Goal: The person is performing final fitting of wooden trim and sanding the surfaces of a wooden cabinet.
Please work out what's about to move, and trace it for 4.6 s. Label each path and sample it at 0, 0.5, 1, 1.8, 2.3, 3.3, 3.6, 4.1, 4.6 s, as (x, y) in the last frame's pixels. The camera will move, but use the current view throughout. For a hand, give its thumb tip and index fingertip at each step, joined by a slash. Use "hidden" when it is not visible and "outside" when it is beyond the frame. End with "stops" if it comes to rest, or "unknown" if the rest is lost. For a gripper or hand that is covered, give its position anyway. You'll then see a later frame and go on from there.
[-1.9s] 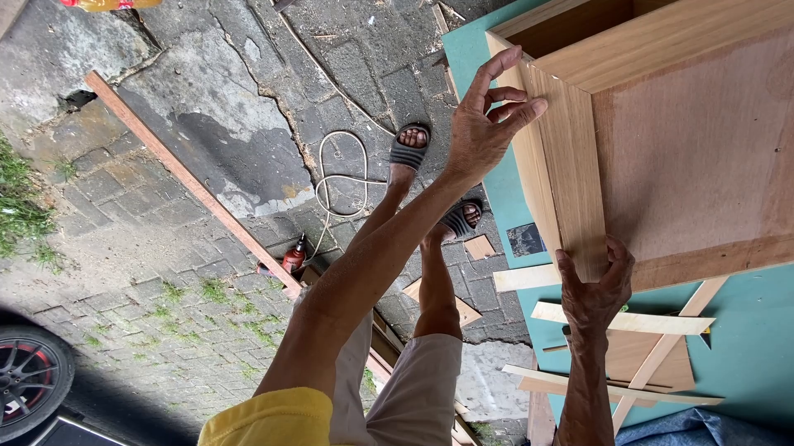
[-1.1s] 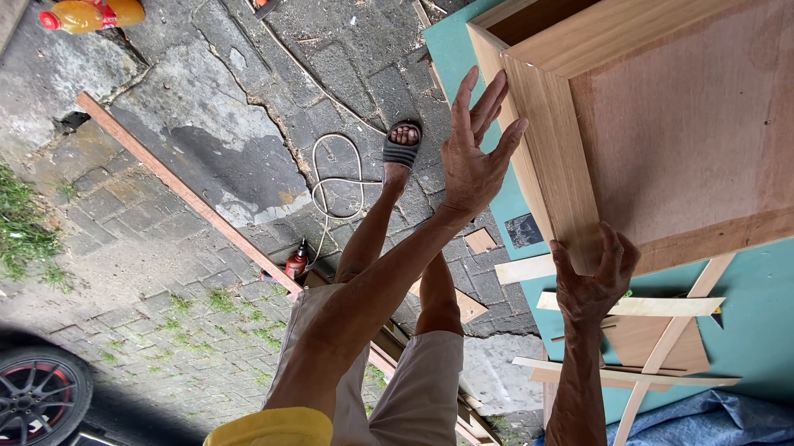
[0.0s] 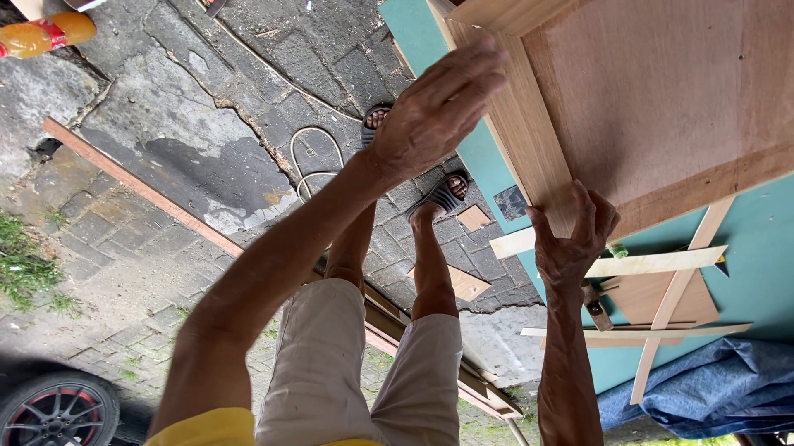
wood-grain veneer trim strip: (528, 126) (531, 127) (526, 125) (522, 120) (543, 164) (555, 197) (555, 198) (544, 172) (529, 157)
left hand: (494, 93)/(507, 75) (529, 125)/(535, 127) (526, 131)/(541, 128) (515, 132)/(530, 130) (504, 134)/(539, 137) (561, 234)/(577, 235) (567, 231)/(578, 233) (562, 251)/(580, 252) (503, 86)/(433, 7)
right hand: (528, 207)/(574, 185) (529, 201)/(576, 180) (527, 199)/(574, 179) (522, 206)/(575, 179) (609, 264)/(627, 254) (582, 255)/(574, 259) (583, 255)/(573, 262) (581, 258)/(572, 274) (575, 260)/(564, 269)

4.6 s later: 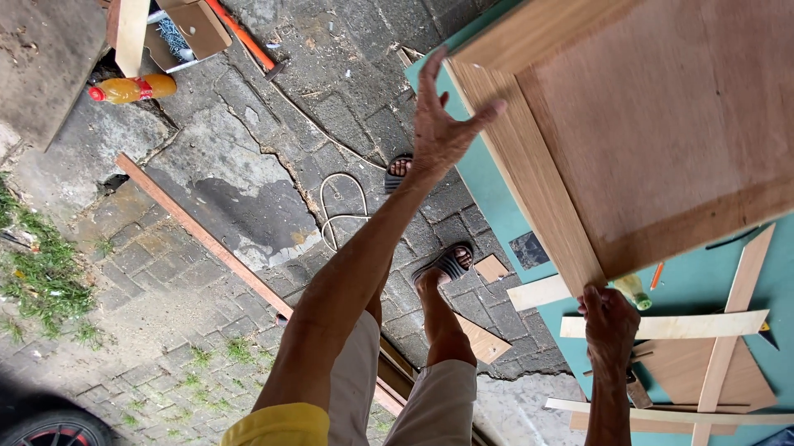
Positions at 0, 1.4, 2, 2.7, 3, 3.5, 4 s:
left hand: (502, 104)/(445, 48) (471, 66)/(461, 47) (457, 62)/(463, 48) (498, 91)/(457, 40) (505, 122)/(429, 63) (548, 257)/(577, 223) (540, 255)/(573, 228)
right hand: (589, 289)/(579, 300) (588, 286)/(580, 296) (589, 283)/(582, 293) (587, 280)/(582, 291) (592, 279)/(587, 294) (595, 289)/(612, 319) (618, 270)/(596, 285)

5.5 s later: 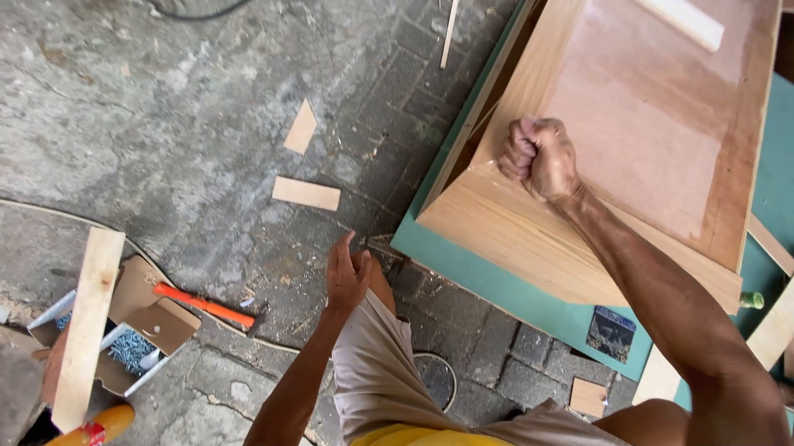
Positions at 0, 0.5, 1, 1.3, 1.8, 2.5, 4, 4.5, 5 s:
left hand: (365, 252)/(353, 231) (366, 248)/(359, 225) (380, 240)/(372, 217) (484, 201)/(462, 133) (493, 187)/(533, 117) (671, 283)/(778, 255) (465, 276)/(465, 292) (417, 258)/(412, 291) (312, 327)/(318, 343)
right hand: (525, 118)/(534, 152) (502, 208)/(518, 139) (462, 216)/(474, 147) (477, 302)/(505, 261) (559, 380)/(581, 362) (587, 407)/(595, 392) (638, 384)/(641, 383) unknown

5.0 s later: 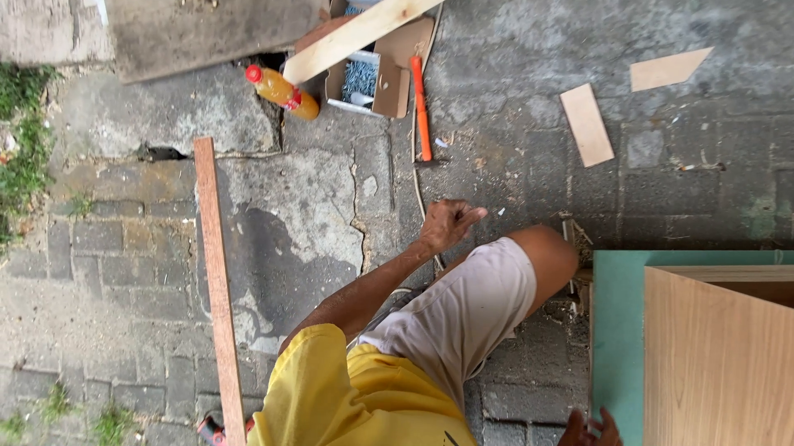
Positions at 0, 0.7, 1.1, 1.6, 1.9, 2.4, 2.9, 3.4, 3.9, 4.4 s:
left hand: (482, 213)/(469, 227) (470, 210)/(461, 239) (593, 264)/(615, 233) outside outside outside outside outside outside outside
right hand: (569, 409)/(607, 407) (582, 368)/(593, 392) (577, 357)/(591, 376) outside/(573, 441) outside outside unknown

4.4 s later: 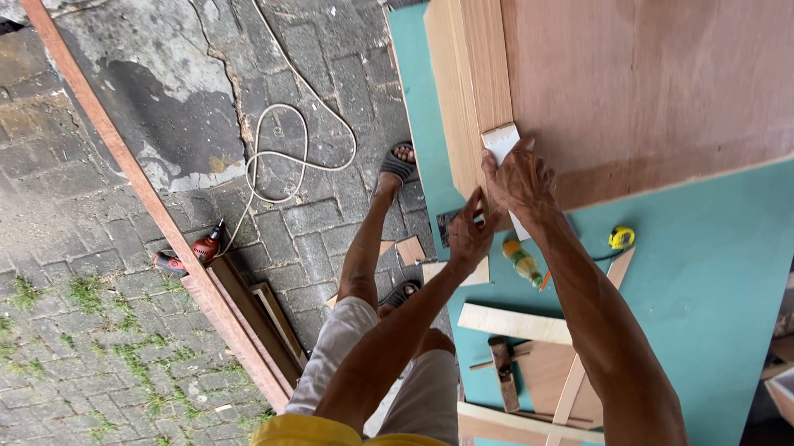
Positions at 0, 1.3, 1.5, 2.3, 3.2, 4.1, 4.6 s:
flat white wooden block: (512, 180) (499, 39) (494, 48) (522, 297) (493, 144) (483, 44) (505, 244)
left hand: (503, 208)/(479, 187) (498, 197)/(478, 183) (497, 199)/(467, 180) (426, 277)/(420, 273) (475, 94)/(464, 110) outside/(448, 6) (488, 202)/(481, 217)
right hand: (485, 155)/(521, 152) outside/(503, 0) (459, 5)/(498, 13) (492, 283)/(517, 284) (466, 119)/(496, 117) (447, 0)/(482, 4) (481, 219)/(511, 224)

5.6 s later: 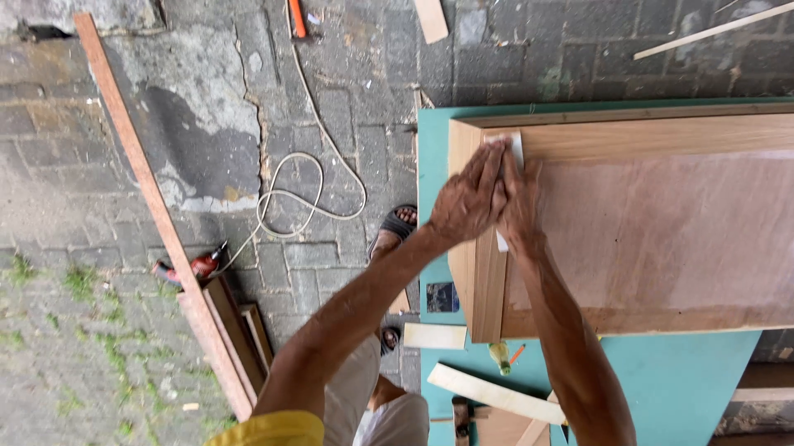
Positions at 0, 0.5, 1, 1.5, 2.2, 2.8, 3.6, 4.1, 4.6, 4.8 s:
flat white wooden block: (505, 191) (501, 189) (498, 175) (480, 208) (498, 170) (497, 193) (494, 171) (496, 202) (492, 196) (489, 229)
left hand: (503, 183)/(507, 143) (496, 187)/(506, 141) (496, 169)/(506, 125) (460, 169)/(463, 168) (486, 130)/(475, 114) (488, 144)/(474, 120) (485, 125)/(461, 102) (488, 155)/(457, 120) (484, 149)/(450, 116) (481, 182)/(445, 152)
right hand: (495, 184)/(504, 139) (486, 186)/(500, 140) (484, 170)/(496, 128) (456, 202)/(491, 160) (483, 154)/(502, 123) (482, 171)/(502, 141) (481, 151)/(499, 124) (482, 180)/(499, 153) (477, 173)/(497, 143) (474, 207)/(494, 181)

